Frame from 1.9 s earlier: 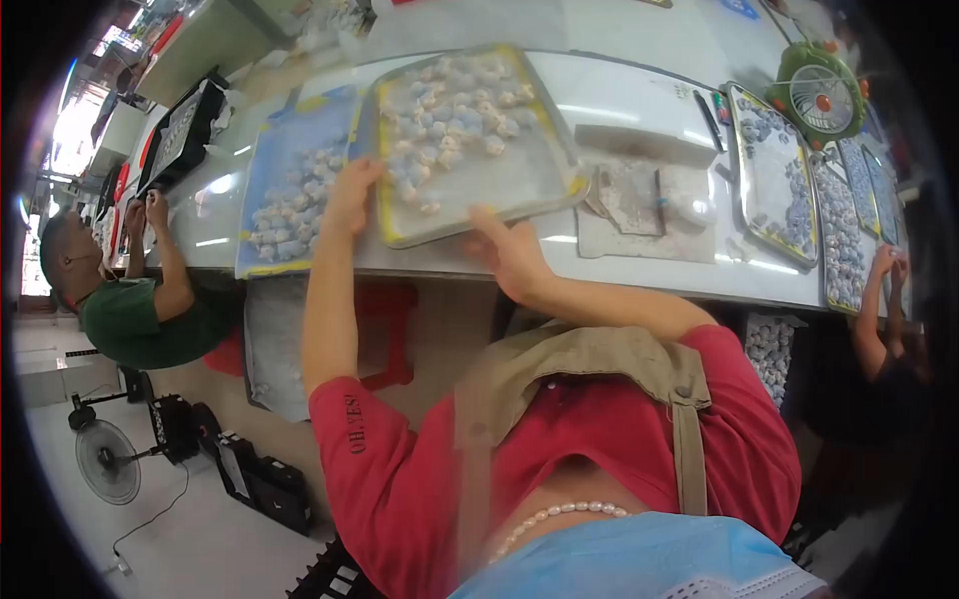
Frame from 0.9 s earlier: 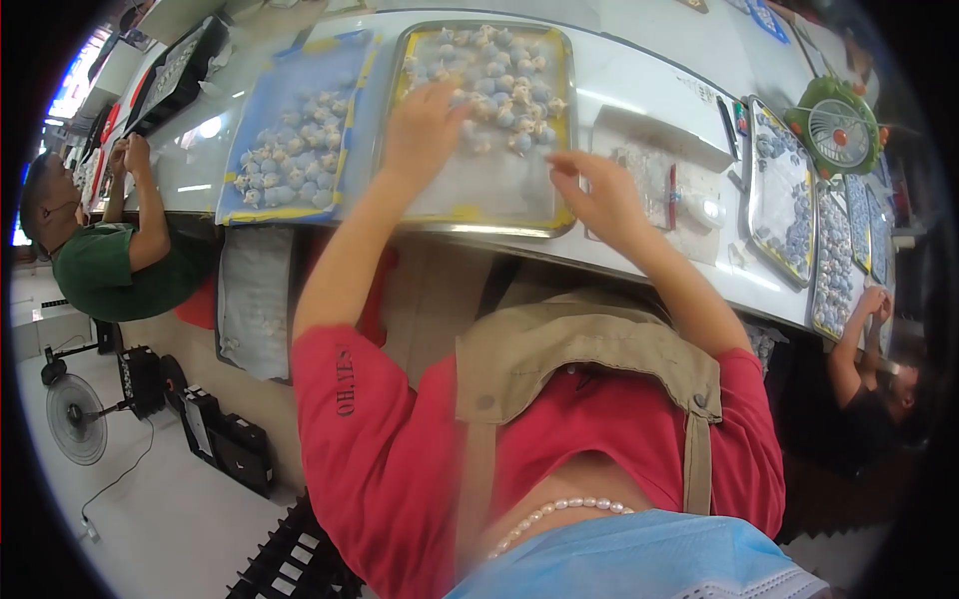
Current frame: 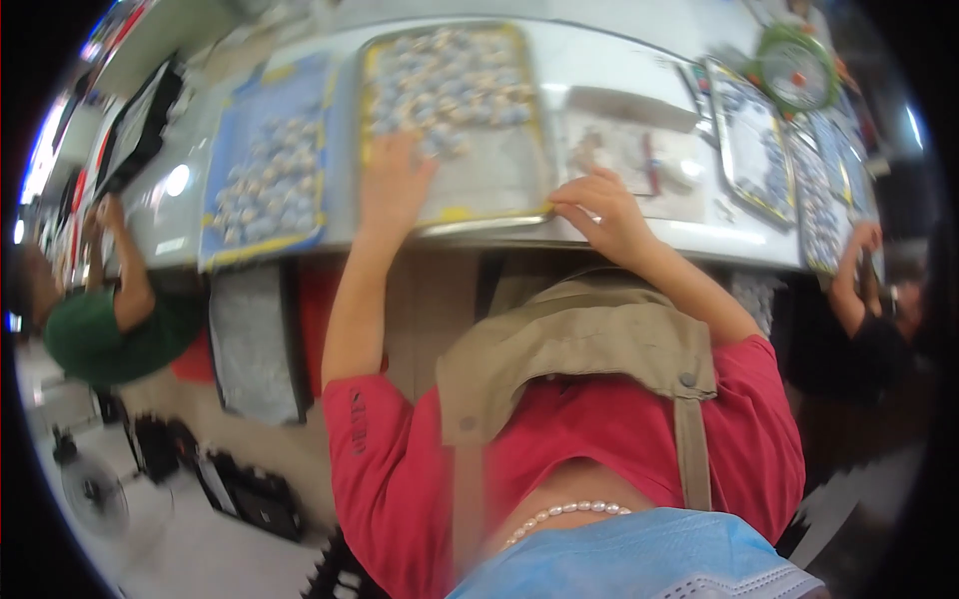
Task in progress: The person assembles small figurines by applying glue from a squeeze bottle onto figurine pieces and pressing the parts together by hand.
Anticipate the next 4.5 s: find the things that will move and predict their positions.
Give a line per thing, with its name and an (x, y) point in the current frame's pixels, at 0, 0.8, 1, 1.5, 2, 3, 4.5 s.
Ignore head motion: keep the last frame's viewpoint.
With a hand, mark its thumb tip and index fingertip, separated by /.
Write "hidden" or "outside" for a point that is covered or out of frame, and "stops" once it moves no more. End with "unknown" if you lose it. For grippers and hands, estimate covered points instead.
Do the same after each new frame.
white glue bottle with blue nozzle: (679, 171) (679, 171) (683, 179) (712, 196) (714, 200) (715, 203) (677, 171)
small blue and cream figurine: hidden (626, 173) (648, 189) (646, 198) (639, 203) stops
left hand: (428, 162)/(418, 141) (627, 178)/(623, 162) (647, 193)/(644, 180) (655, 206)/(642, 186) (648, 210)/(637, 192) stops
right hand: (568, 208)/(561, 198) (681, 176)/(684, 159) (677, 196)/(680, 180) (708, 206)/(706, 196) (701, 216)/(714, 201) (699, 214)/(713, 203) (757, 175)/(762, 173)

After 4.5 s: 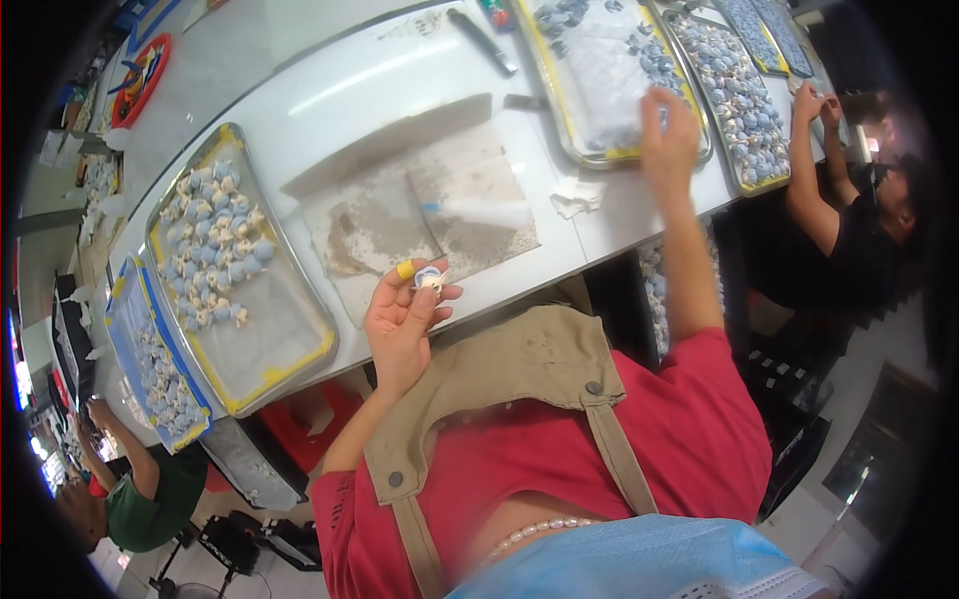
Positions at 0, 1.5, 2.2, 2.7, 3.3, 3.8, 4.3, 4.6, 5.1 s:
small blue and cream figurine: (429, 280) (502, 257) (489, 250) (473, 236) (468, 263) (474, 275) (493, 290) (505, 304) (358, 290)
small blue figurine shell piece: hidden hidden hidden (528, 202) (479, 266) (479, 275) (498, 293) (507, 307) (362, 288)
left hand: (430, 289)/(423, 261) (506, 269)/(490, 241) (494, 259)/(481, 232) (485, 259)/(468, 217) (471, 279)/(461, 240) (477, 286)/(471, 251) (492, 308)/(491, 264) (510, 318)/(508, 284) (373, 309)/(350, 291)
right hand: (638, 109)/(648, 99) (633, 15)/(628, 14) (599, 16)/(588, 6) (537, 200)/(520, 178) (495, 274)/(488, 254) (507, 273)/(495, 263) (505, 298)/(481, 249) (513, 312)/(488, 271) (481, 290)/(452, 238)

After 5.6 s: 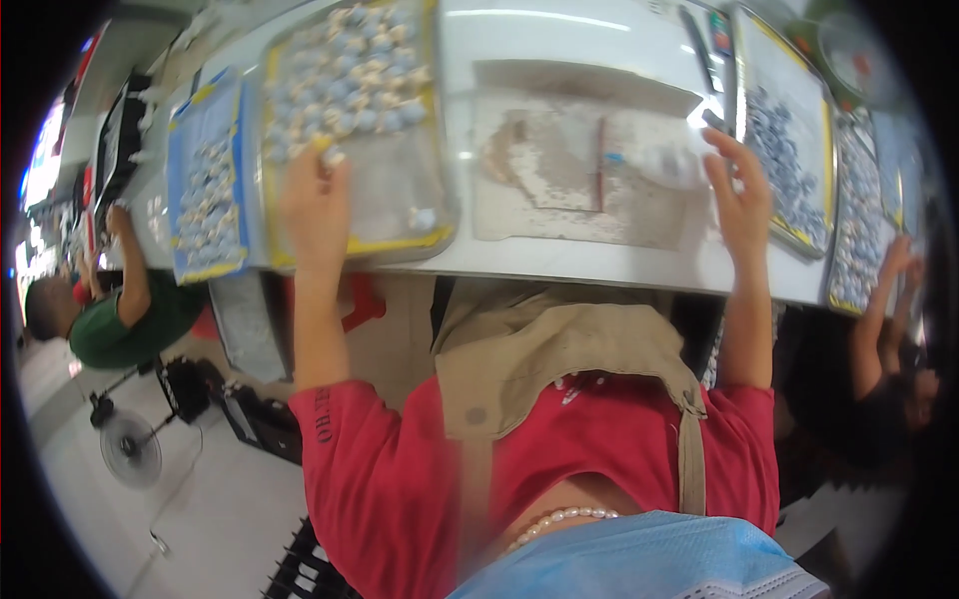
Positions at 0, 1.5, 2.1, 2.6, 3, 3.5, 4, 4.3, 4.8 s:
white glue bottle with blue nozzle: (665, 163) (702, 288) (704, 274) (674, 185) stops
small blue and cream figurine: (331, 156) (597, 249) (594, 245) (618, 257) (641, 262) (656, 249) (646, 260) (638, 259) (649, 278)
small blue figurine shell piece: hidden hidden hidden hidden hidden (700, 239) (651, 260) (640, 263) (650, 282)
left hand: (352, 172)/(336, 152) (605, 268)/(600, 232) (597, 257)/(597, 228) (608, 259)/(624, 237) (642, 273)/(648, 244) (656, 271)/(654, 227) (648, 272)/(648, 236) (642, 273)/(647, 240) (645, 293)/(656, 258)
right hand: (710, 163)/(713, 141) (681, 288)/(711, 273) (687, 273)/(710, 258) (744, 197)/(751, 187) (764, 175)/(758, 156) (704, 247)/(716, 230) (650, 283)/(669, 254) (656, 279)/(665, 267) (658, 289)/(670, 247)

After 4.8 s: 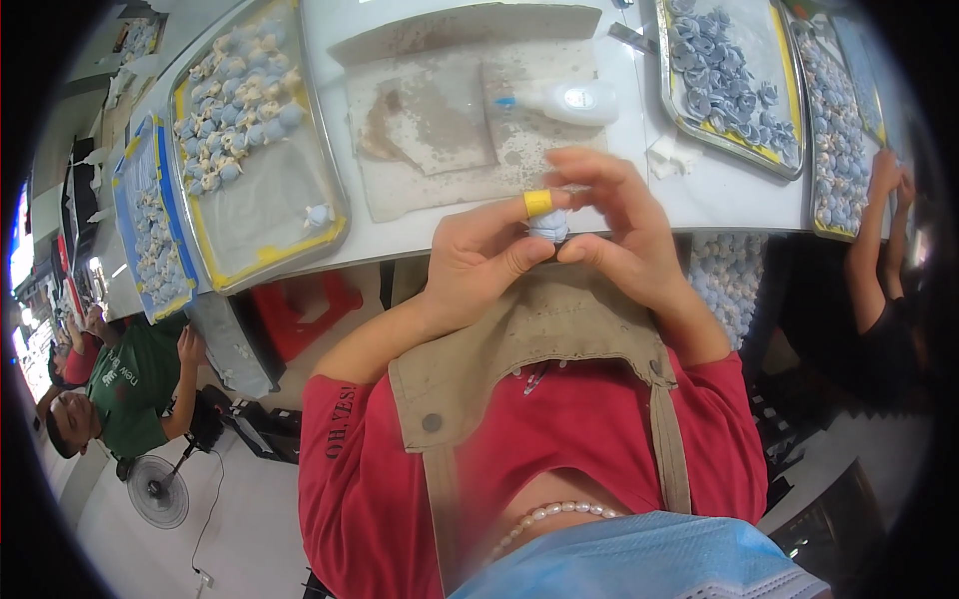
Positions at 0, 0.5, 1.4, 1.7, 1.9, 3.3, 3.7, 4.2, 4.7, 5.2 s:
small blue and cream figurine: (547, 225) (566, 243) (592, 260) hidden hidden hidden hidden (307, 227) (303, 222) (307, 204)
small blue figurine shell piece: (550, 229) (568, 246) (594, 263) hidden hidden hidden hidden hidden hidden hidden
left hand: (545, 243)/(555, 198) (567, 262)/(575, 224) (600, 287)/(612, 242) (607, 290)/(604, 254) (598, 283)/(595, 245) (399, 235)/(370, 202) (289, 246)/(278, 232) (289, 229)/(293, 218) (279, 225)/(280, 208) (283, 207)/(283, 188)
right hand: (563, 235)/(566, 182) (572, 268)/(566, 211) (592, 279)/(563, 217) (596, 286)/(568, 232) (596, 282)/(569, 231) (677, 234)/(659, 210) (734, 212)/(747, 192) unknown

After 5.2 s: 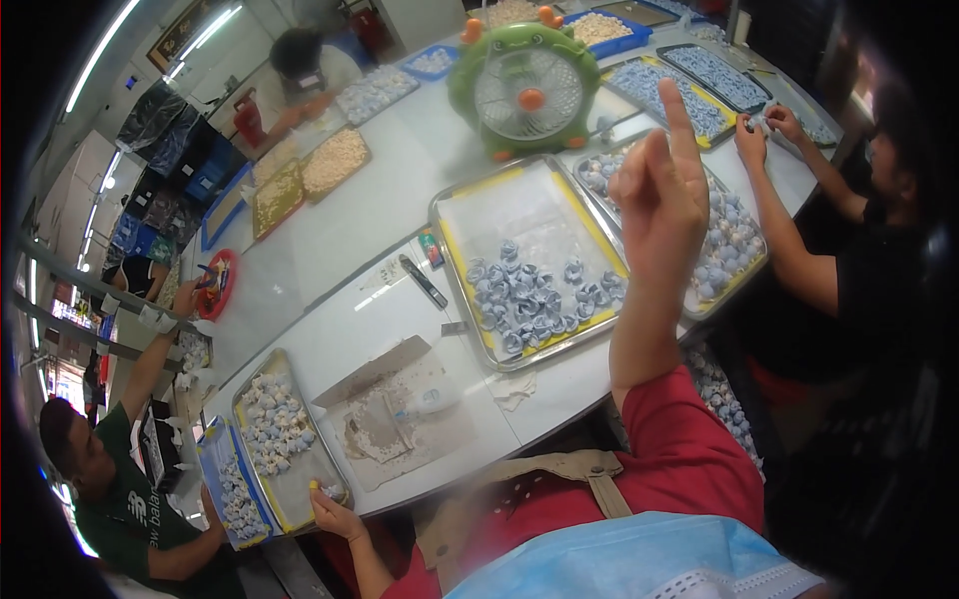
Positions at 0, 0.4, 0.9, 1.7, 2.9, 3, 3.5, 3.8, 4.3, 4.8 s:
right hand: (667, 132)/(663, 90) (674, 182)/(663, 118) (676, 192)/(661, 126) (696, 197)/(672, 161) (694, 193)/(669, 153) (696, 193)/(672, 154) (700, 189)/(673, 148) (693, 170)/(672, 131) (552, 235)/(554, 238) (549, 239)/(552, 241)

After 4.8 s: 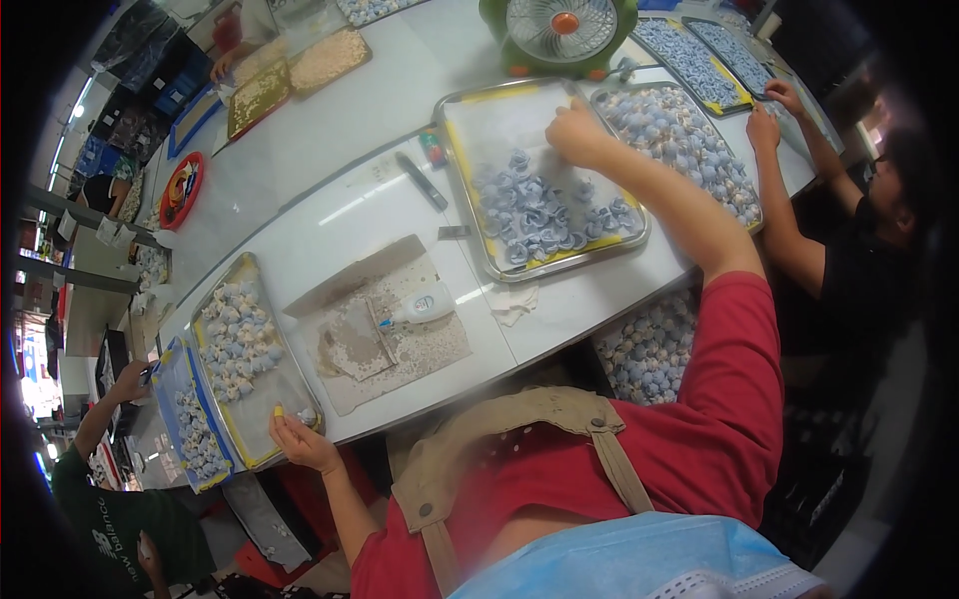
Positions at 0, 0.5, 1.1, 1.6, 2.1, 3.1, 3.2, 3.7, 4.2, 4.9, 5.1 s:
small blue and cream figurine: hidden hidden hidden hidden hidden hidden hidden hidden (272, 353) (378, 365) (375, 368)
left hand: (286, 418)/(277, 409) (287, 421)/(278, 410) (289, 471)/(279, 467) (339, 475)/(341, 477) (351, 444)/(351, 445) (400, 450)/(402, 428) (371, 444)/(375, 424) (256, 380)/(252, 369) (280, 368)/(270, 350) (355, 369)/(377, 346) (356, 372)/(381, 347)
right hand: (563, 142)/(565, 145) (580, 126)/(576, 124) (546, 145)/(535, 146) (539, 153)/(528, 155) (544, 152)/(534, 155) (604, 203)/(599, 189) (623, 218)/(627, 194) (565, 274)/(562, 259) (546, 300)/(548, 292) (430, 296)/(428, 270) (430, 313)/(427, 280)

